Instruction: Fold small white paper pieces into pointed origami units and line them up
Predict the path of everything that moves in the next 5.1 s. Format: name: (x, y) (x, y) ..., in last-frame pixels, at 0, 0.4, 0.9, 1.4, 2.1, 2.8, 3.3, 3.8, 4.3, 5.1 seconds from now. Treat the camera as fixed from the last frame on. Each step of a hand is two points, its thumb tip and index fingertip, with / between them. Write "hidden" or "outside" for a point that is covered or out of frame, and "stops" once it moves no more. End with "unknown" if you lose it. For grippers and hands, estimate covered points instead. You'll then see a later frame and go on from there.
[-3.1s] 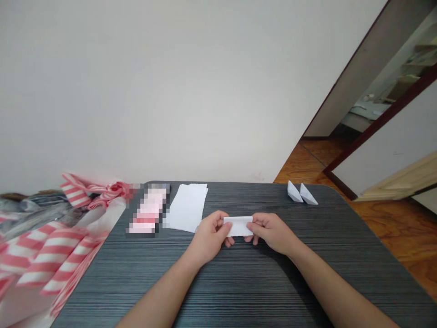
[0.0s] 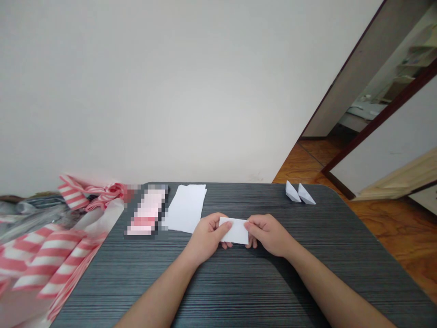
left hand: (233, 222)/(233, 227) (228, 218)/(230, 225) (234, 226)/(237, 233) (239, 236)/(239, 235) (236, 230)/(236, 232) (236, 230)/(237, 231) (235, 230)/(236, 232) (237, 231)/(237, 232) (237, 233)/(237, 226) (235, 232)/(233, 221)
right hand: (245, 224)/(249, 239) (247, 231)/(240, 219) (244, 230)/(247, 228) (243, 228)/(246, 228) (247, 221)/(248, 234) (245, 225)/(245, 233) (244, 226)/(244, 235) (243, 225)/(246, 236) (242, 226)/(245, 236) (244, 223)/(249, 231)

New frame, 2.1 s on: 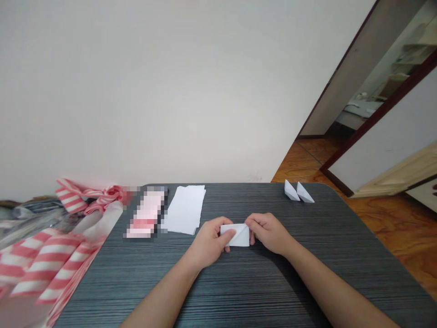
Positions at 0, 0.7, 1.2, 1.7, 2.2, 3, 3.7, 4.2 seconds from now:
left hand: (235, 230)/(236, 232) (236, 231)/(236, 232) (235, 231)/(236, 233) (237, 232)/(237, 233) (237, 234)/(236, 227) (234, 232)/(232, 222) stops
right hand: (246, 221)/(248, 235) (244, 225)/(245, 234) (243, 226)/(244, 235) (242, 226)/(246, 237) (241, 226)/(245, 237) (244, 223)/(248, 231) (241, 232)/(244, 238) (247, 223)/(249, 235)

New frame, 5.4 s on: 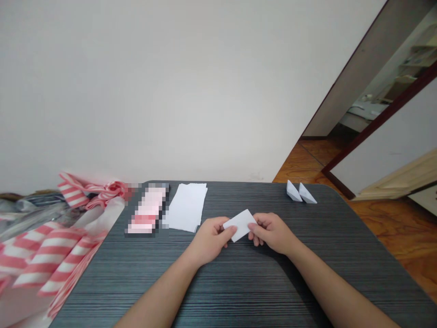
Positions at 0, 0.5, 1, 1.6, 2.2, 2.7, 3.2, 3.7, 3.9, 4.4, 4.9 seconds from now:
folded white paper: (240, 225) (237, 228) (234, 231) (236, 230) (235, 230) (235, 230) (236, 231) (236, 232) (237, 232) (235, 238) (234, 236)
right hand: (249, 225)/(251, 236) (246, 226)/(241, 227) (248, 231)/(236, 225) (249, 218)/(246, 231) (247, 224)/(247, 234) (247, 225)/(248, 234) (246, 226)/(248, 236) (244, 226)/(245, 237) stops

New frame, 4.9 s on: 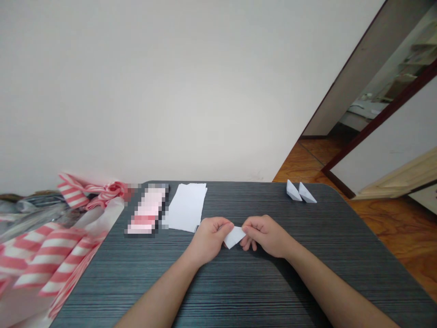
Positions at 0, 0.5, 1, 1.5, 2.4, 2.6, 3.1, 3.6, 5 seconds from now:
left hand: (233, 224)/(233, 238) (232, 223)/(233, 237) (230, 222)/(232, 237) (229, 220)/(229, 232) (234, 225)/(237, 229) (235, 224)/(238, 230) (241, 235)/(244, 229) (239, 230)/(236, 234) (238, 235)/(237, 241)
right hand: (243, 228)/(243, 239) (244, 225)/(248, 238) (246, 224)/(249, 235) (247, 223)/(250, 233) (246, 230)/(240, 226) (246, 230)/(239, 226) (246, 226)/(241, 229) (245, 225)/(249, 229) (243, 228)/(244, 237)

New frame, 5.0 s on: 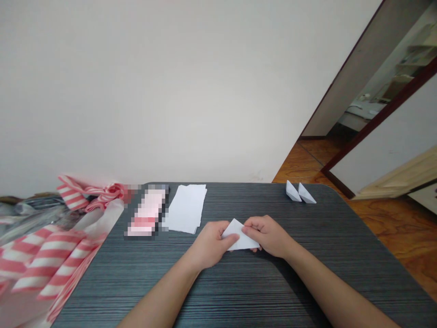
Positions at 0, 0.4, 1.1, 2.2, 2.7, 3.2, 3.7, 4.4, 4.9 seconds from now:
folded white paper: (240, 236) (240, 232) (235, 234) (234, 232) (233, 231) (233, 232) (235, 234) (239, 227) (239, 229)
left hand: (238, 236)/(237, 243) (235, 227)/(236, 240) (235, 226)/(234, 234) (233, 228)/(236, 233) (234, 227)/(237, 231) (235, 229)/(237, 234) (236, 231)/(239, 235) (235, 226)/(238, 216) (235, 226)/(241, 225)
right hand: (244, 229)/(244, 238) (247, 225)/(248, 235) (246, 246)/(241, 226) (248, 239)/(243, 230) (252, 238)/(246, 232) (254, 235)/(248, 234) (251, 227)/(251, 233) (253, 221)/(253, 227) (246, 235)/(242, 221)

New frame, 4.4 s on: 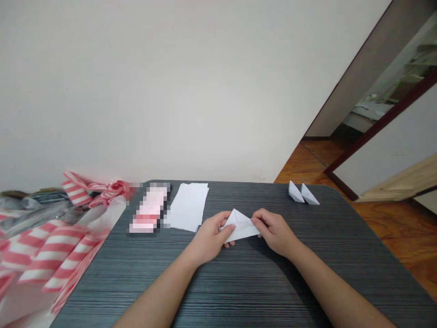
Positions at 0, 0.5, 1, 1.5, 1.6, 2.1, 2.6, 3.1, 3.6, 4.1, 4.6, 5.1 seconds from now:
folded white paper: (240, 226) (240, 229) (240, 229) (239, 230) (239, 230) (240, 232) (240, 231) (243, 228) (240, 224) (239, 223) (238, 225) (245, 237)
left hand: (236, 225)/(239, 215) (236, 225)/(242, 224) (240, 233)/(240, 229) (237, 229)/(238, 230) (238, 229)/(238, 231) (238, 235)/(239, 235) (237, 230)/(237, 232) (234, 225)/(234, 230) (230, 219)/(230, 226) (228, 217)/(229, 223) (231, 220)/(230, 219) (235, 226)/(235, 215)
right hand: (254, 220)/(255, 227) (247, 234)/(243, 220) (245, 231)/(245, 234) (249, 228)/(249, 240) (249, 228)/(250, 239) (245, 236)/(245, 243) (245, 233)/(245, 242) (247, 230)/(248, 236) (250, 224)/(250, 233) (251, 222)/(252, 232) (250, 223)/(250, 234) (253, 229)/(244, 227)

